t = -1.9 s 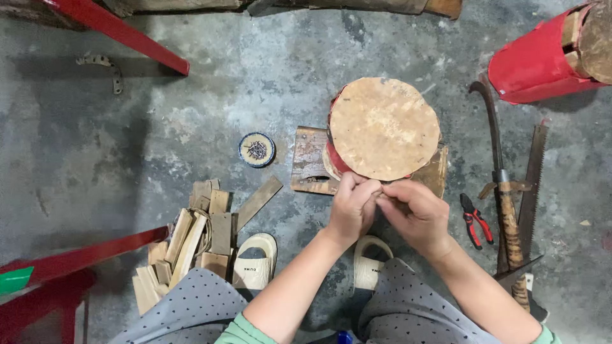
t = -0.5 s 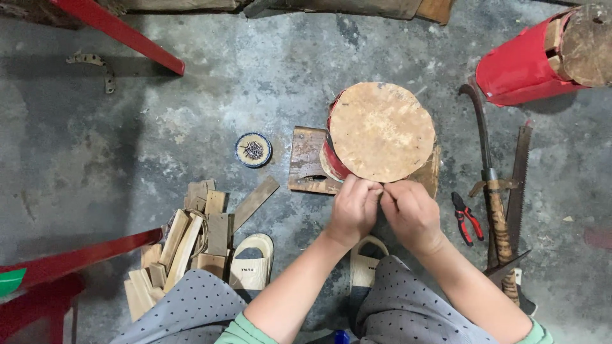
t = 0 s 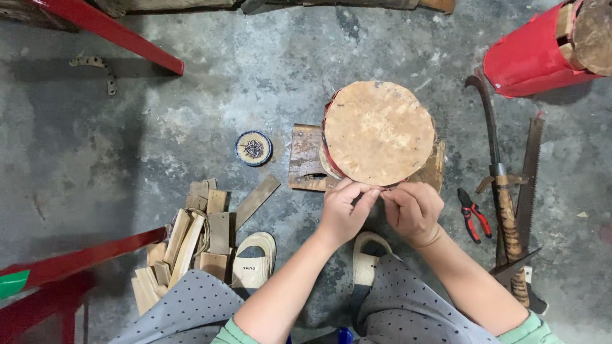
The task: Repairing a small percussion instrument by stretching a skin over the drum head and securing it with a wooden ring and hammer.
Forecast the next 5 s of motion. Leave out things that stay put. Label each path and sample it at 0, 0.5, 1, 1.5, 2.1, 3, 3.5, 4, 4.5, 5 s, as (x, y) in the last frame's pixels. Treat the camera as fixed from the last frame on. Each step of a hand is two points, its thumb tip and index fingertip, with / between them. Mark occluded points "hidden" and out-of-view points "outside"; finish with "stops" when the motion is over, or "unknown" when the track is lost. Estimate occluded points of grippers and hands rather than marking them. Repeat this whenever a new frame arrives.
red drum with hide heads: (377, 135) (378, 134) (377, 134) (376, 133) (376, 134) (374, 138) (384, 148) (377, 141) (384, 144) (383, 145)
left hand: (375, 191)/(376, 193) (374, 192)/(376, 191) (372, 191)/(377, 190) (373, 191)/(375, 192) (371, 191)/(373, 194) (294, 132)/(302, 110) (361, 136)/(343, 108) (341, 125)/(329, 102) (353, 113)/(349, 94) (361, 124)/(350, 97)
right hand: (384, 196)/(386, 194) (385, 191)/(382, 194) (383, 192)/(378, 194) (385, 192)/(380, 194) (386, 202)/(391, 197) (412, 199)/(458, 120) (377, 193)/(432, 132) (410, 156)/(435, 117) (423, 147)/(434, 119) (406, 146)/(425, 123)

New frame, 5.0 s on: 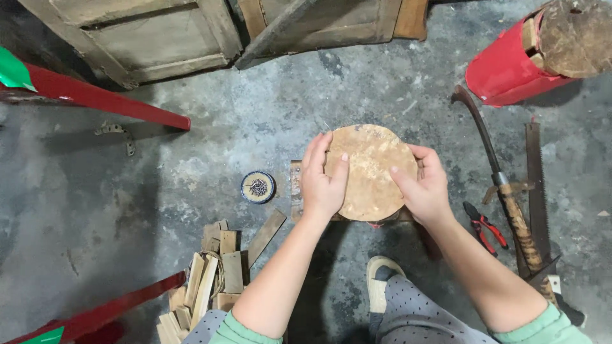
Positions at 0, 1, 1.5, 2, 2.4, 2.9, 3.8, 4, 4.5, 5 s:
red drum with hide heads: (369, 173) (372, 163) (366, 171) (361, 173) stops
dark perforated drum band: hidden (369, 208) (367, 206) (359, 213) (359, 219) (360, 222) (354, 222) (354, 222) (355, 221) (356, 218)
left hand: (344, 157)/(331, 134) (314, 172)/(328, 158) (340, 204)/(345, 170) (341, 230)/(341, 202) (341, 224)/(337, 208) (334, 222)/(332, 206) (326, 222)/(315, 199) (327, 224)/(319, 206) (327, 222)/(321, 208) (319, 157)/(320, 173)
right hand: (392, 170)/(407, 147) (425, 209)/(421, 157) (398, 200)/(402, 160) (384, 229)/(388, 201) (387, 228)/(388, 208) (390, 235)/(395, 206) (384, 233)/(389, 212) (383, 233)/(386, 212) (381, 227)/(383, 208) (401, 171)/(397, 179)

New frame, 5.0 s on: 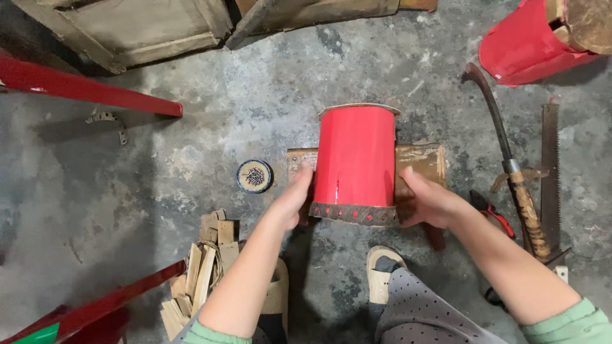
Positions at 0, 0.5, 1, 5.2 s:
red drum with hide heads: (356, 163) (357, 166) (383, 186) (327, 259)
left hand: (313, 151)/(317, 165) (350, 182)/(327, 166) (354, 199)/(338, 151) unknown
right hand: (403, 164)/(399, 170) (373, 204)/(385, 158) (379, 207)/(410, 150) outside/(360, 117)

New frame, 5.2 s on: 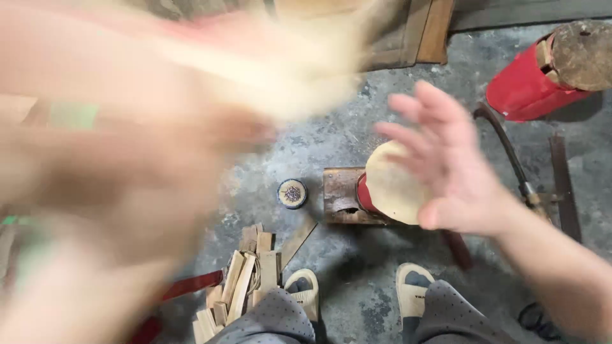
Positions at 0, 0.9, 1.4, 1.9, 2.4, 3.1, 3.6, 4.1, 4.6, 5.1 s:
pale perforated hide ring: (287, 67) (343, 155) (326, 153) (322, 177) (379, 143) (396, 148) (480, 107) (427, 154) (378, 186) (363, 202)
dark brown leather strip: hidden (339, 252) (286, 232) (300, 225) (306, 221) (306, 221) hidden hidden hidden hidden
left hand: (258, 41)/(303, 34) (269, 169)/(262, 146) (270, 169)/(270, 140) (265, 180)/(263, 151) (298, 248)/(294, 231) (289, 229)/(288, 229) unknown
right hand: (428, 221)/(417, 88) (375, 195)/(357, 175) (357, 196)/(349, 176) (358, 203)/(354, 176) (406, 181)/(398, 165) (425, 183)/(419, 165) (512, 159)/(499, 138) (494, 174)/(465, 170) (421, 206)/(404, 217) (399, 223)/(390, 211)

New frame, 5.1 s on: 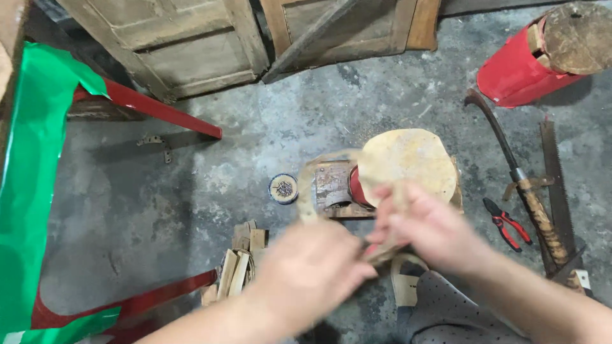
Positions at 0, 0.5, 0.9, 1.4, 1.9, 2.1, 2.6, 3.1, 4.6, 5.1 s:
pale perforated hide ring: (352, 204) (412, 191) (411, 174) (406, 170) (406, 173) (406, 175) (410, 177) stops
left hand: (364, 260)/(350, 244) (358, 186)/(360, 176) (360, 170)/(357, 162) (354, 161)/(356, 152) (375, 188)/(348, 158) (381, 201)/(360, 179) (382, 206)/(367, 188) (428, 182)/(433, 161) (432, 190)/(430, 155) (432, 188)/(432, 151)
right hand: (390, 223)/(381, 210) (469, 162)/(451, 178) (466, 153)/(452, 162) (458, 145)/(447, 154) (458, 171)/(452, 159) (455, 186)/(445, 185) (459, 196)/(446, 194) (455, 193)/(445, 185) (446, 166)/(446, 150) (479, 178)/(476, 168)

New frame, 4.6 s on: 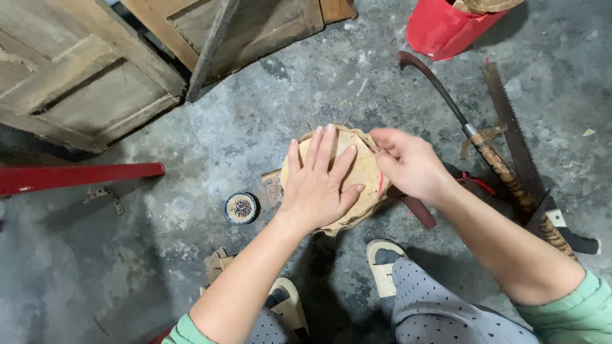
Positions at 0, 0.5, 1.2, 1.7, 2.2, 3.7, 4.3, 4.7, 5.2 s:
left hand: (362, 186)/(354, 147) (361, 184)/(354, 143) (375, 204)/(357, 142) (375, 204)/(357, 142) (374, 202)/(357, 140) (338, 212)/(302, 200) (343, 222)/(302, 194) (344, 221)/(305, 195) (344, 217)/(310, 194)
right hand: (374, 154)/(373, 134) (406, 163)/(400, 152) (380, 190)/(375, 178) (384, 188)/(376, 174) (375, 193)/(366, 186) (372, 189)/(362, 181) (373, 189)/(361, 179) (366, 202)/(360, 193) (365, 212)/(361, 190)

